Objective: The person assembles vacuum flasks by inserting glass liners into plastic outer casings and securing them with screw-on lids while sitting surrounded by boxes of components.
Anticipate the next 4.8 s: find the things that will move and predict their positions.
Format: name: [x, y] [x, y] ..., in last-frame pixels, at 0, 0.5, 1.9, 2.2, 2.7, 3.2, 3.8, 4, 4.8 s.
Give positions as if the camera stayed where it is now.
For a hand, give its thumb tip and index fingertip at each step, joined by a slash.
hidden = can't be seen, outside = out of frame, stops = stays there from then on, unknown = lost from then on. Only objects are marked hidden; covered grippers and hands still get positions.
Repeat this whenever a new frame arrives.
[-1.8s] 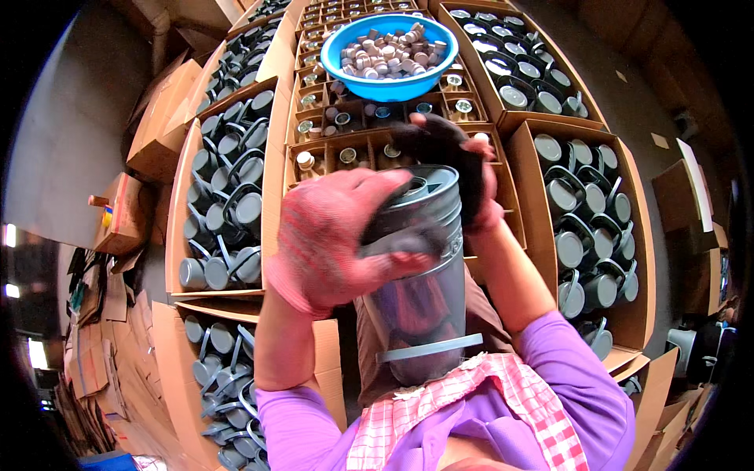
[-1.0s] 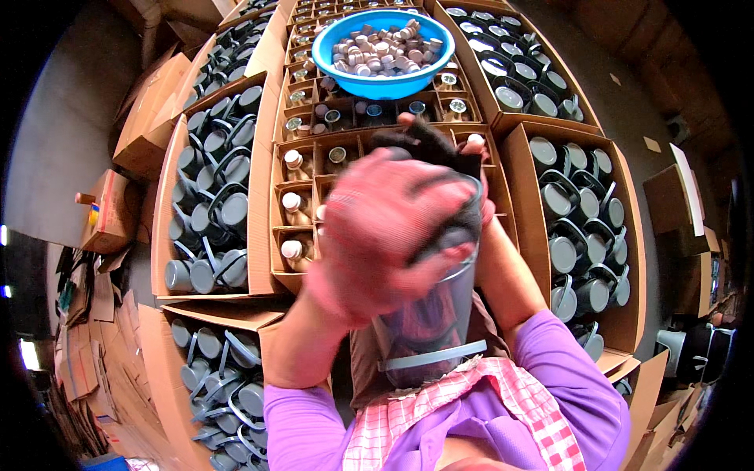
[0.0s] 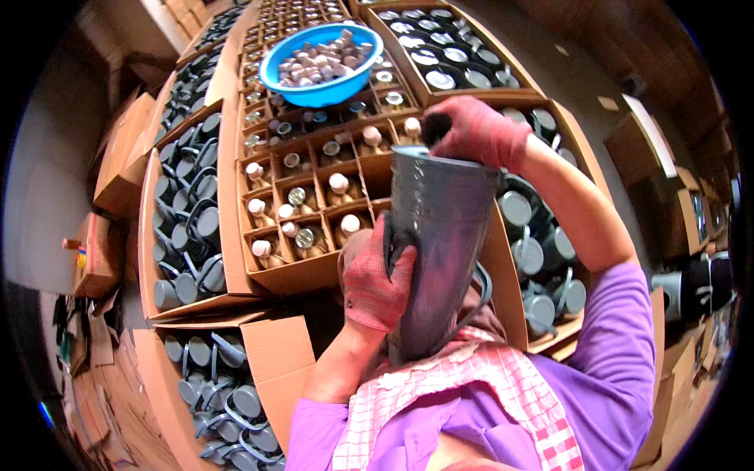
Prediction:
grey plastic flask casing with handle: [436, 247] [360, 267] [605, 282] hidden hidden hidden hidden hidden hidden
grey plastic flask casing with handle: hidden [556, 245] [556, 245] [556, 245] [568, 241] [476, 170] [393, 258] [337, 271] [243, 262]
round grey screw-on lid: [438, 159] [285, 189] hidden hidden hidden hidden hidden hidden hidden
round grey screw-on lid: hidden hidden hidden hidden hidden [336, 100] [388, 164] [283, 201] [208, 222]
left hand: [413, 251]/[384, 218] [293, 275]/[325, 246] [408, 223]/[421, 215] [408, 219]/[420, 215] [414, 221]/[423, 216] [400, 189]/[417, 173] [344, 235]/[359, 232] [276, 231]/[291, 210] [208, 251]/[178, 203]
right hand: [427, 155]/[431, 128] [467, 318]/[465, 291] [629, 271]/[641, 277] [580, 246]/[595, 227] [578, 243]/[589, 235] [658, 253]/[645, 238] [421, 183]/[420, 125] [288, 202]/[296, 194] [336, 242]/[328, 224]

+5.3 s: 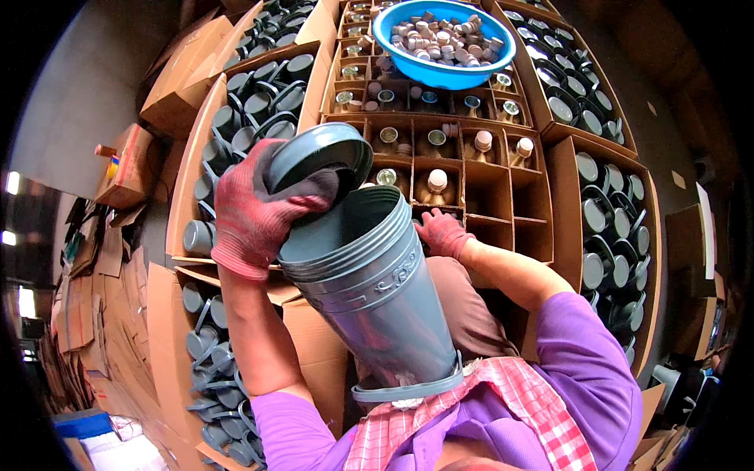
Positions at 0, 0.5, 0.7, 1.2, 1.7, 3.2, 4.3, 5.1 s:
grey plastic flask casing with handle: [377, 300] [387, 299] [400, 301] [429, 300] [440, 300] [457, 287] [467, 294] [517, 329]
round grey screw-on lid: [318, 159] [296, 175] [247, 136] [241, 233] [344, 141] [449, 195] [479, 207] [572, 280]
silvered glass liner: hidden [445, 140] [307, 110] [412, 165] [446, 232] hidden hidden hidden
left hand: [311, 190]/[285, 160] [336, 184]/[364, 172] [313, 131]/[356, 114] [261, 169]/[315, 132] [288, 209]/[263, 148] [385, 223]/[416, 192] [399, 174]/[450, 177] [496, 246]/[525, 246]
right hand: [430, 244]/[416, 225] [445, 63]/[409, 10] [356, 171]/[290, 136] [468, 121]/[398, 89] [472, 130]/[430, 112] [557, 164]/[455, 118] [526, 222]/[487, 185] [586, 285]/[574, 241]

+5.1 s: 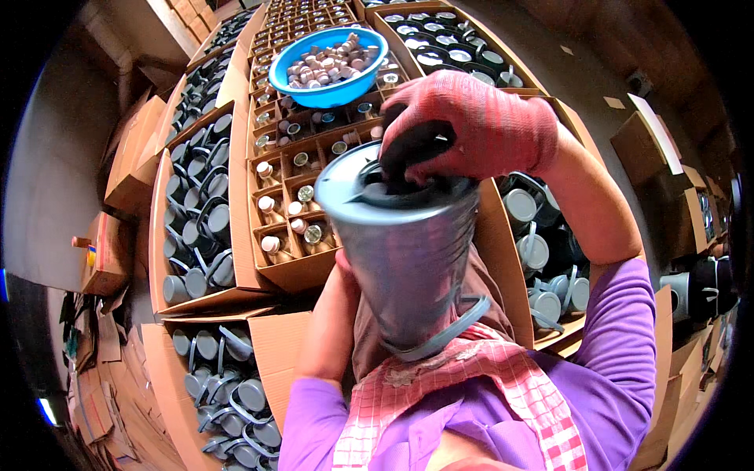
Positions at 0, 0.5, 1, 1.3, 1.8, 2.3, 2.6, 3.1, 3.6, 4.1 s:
grey plastic flask casing with handle: [406, 259] [369, 241] [419, 240] [609, 247] [600, 253] [562, 244] [562, 244] [562, 244] hidden hidden
grey plastic flask casing with handle: hidden hidden [589, 233] [589, 233] [589, 233] [589, 233] [591, 230] [625, 199] [416, 236] [317, 263]
round grey screw-on lid: [395, 185] [332, 164] [362, 134] [571, 162] hidden hidden hidden hidden hidden hidden
round grey screw-on lid: hidden hidden hidden hidden hidden hidden hidden hidden [411, 142] [278, 196]
left hand: [369, 201]/[404, 195] [328, 205]/[356, 193] [356, 227]/[381, 213] [435, 193]/[458, 198] [414, 207]/[435, 214] [404, 210]/[426, 218] [399, 212]/[422, 220] [479, 188]/[497, 210] [373, 225]/[387, 223] [224, 212]/[256, 189]
right hand: [409, 183]/[381, 156] [465, 208]/[432, 142] [495, 332]/[503, 314] [639, 330]/[653, 324] [635, 231]/[639, 226] [580, 232]/[588, 220] [577, 227]/[589, 231] [637, 265]/[657, 257] [480, 221]/[478, 169] [293, 182]/[278, 181]

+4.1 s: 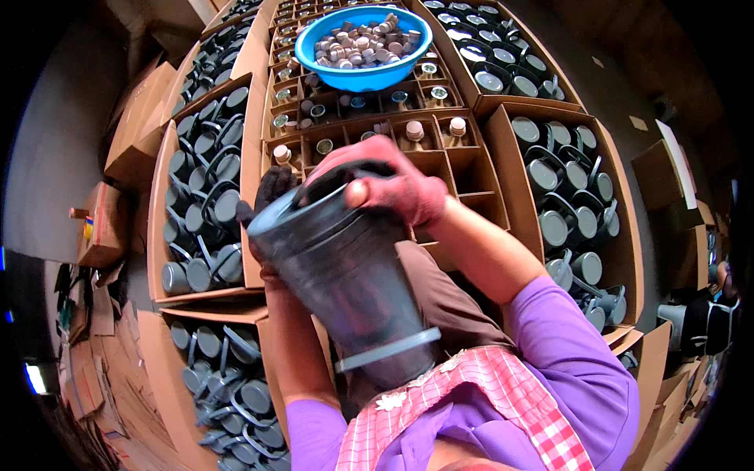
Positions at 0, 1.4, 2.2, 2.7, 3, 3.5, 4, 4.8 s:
grey plastic flask casing with handle: [353, 288] [336, 281] [391, 272] [388, 275] [384, 268] [384, 255] [397, 252] [392, 229]
round grey screw-on lid: [309, 203] [280, 180] [223, 240] [279, 137] [292, 106] [317, 126] [374, 163] [381, 163]
silvered glass liner: hidden [368, 158] [355, 119] [370, 203] [365, 196] [368, 177] hidden hidden
left hand: [239, 211]/[278, 185] [238, 176]/[265, 153] [236, 153]/[266, 120] [217, 155]/[227, 137] [232, 105]/[253, 92] [260, 188]/[260, 151] [328, 239]/[317, 186] [335, 220]/[339, 187]
right hand: [343, 201]/[315, 190] [352, 153]/[337, 111] [392, 28]/[367, 37] [348, 163]/[330, 131] [314, 136]/[262, 96] [409, 58]/[367, 73] [420, 98]/[395, 151] [436, 102]/[406, 140]

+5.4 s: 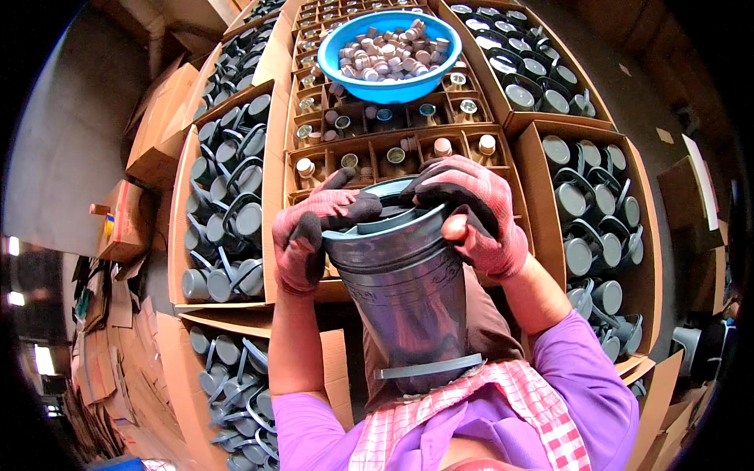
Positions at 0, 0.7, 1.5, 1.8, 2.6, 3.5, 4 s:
grey plastic flask casing with handle: [410, 294] [438, 291] [444, 287] [437, 298] [430, 371] [496, 350] [449, 314]
round grey screw-on lid: [386, 214] [411, 187] [416, 200] [440, 207] [408, 305] [503, 239] [442, 219]
left hand: [322, 240]/[359, 212] [355, 235]/[360, 192] [354, 228]/[363, 195] [441, 255]/[434, 200] [399, 219]/[429, 218] [418, 260]/[443, 262] [392, 263]/[418, 249]
right hand: [455, 204]/[422, 181] [471, 159]/[413, 146] [484, 164]/[425, 147] [509, 143]/[414, 142] [457, 320]/[409, 295] [502, 253]/[499, 216] [523, 311]/[494, 244]

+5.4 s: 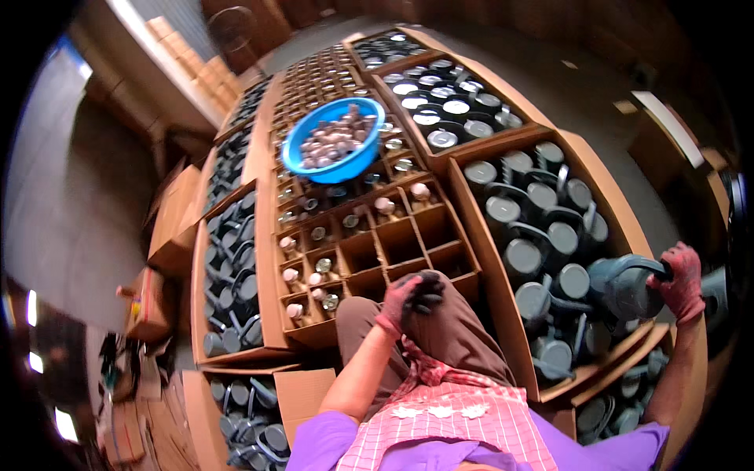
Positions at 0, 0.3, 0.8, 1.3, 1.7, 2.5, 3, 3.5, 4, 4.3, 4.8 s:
grey plastic flask casing with handle: [624, 286] [606, 276] [607, 262] [607, 262] [607, 262] hidden hidden hidden hidden hidden hidden
grey plastic flask casing with handle: [593, 228] [593, 228] [589, 223] [605, 195] [376, 272] [354, 310] [302, 328] [293, 337] [285, 322] stops
round grey screw-on lid: hidden hidden hidden hidden [333, 167] [294, 234] [272, 278] [250, 301] [263, 267] [266, 265] [271, 263]
left hand: [412, 275]/[430, 274] [408, 279]/[428, 278] [400, 280]/[425, 279] [431, 246]/[458, 255] [349, 241]/[379, 232] [337, 299]/[347, 294] [240, 286]/[259, 262] [224, 325]/[228, 296] [267, 289]/[257, 262] [269, 285]/[261, 261] [274, 283]/[265, 258]
right hand: [651, 280]/[668, 270] [618, 292]/[624, 276] [581, 225]/[595, 221] [643, 221]/[646, 204] [453, 394]/[440, 371] [298, 244]/[308, 247] [281, 259]/[276, 257] [315, 267]/[320, 253] [372, 214]/[375, 212] [375, 215]/[370, 211] [365, 223]/[367, 214]

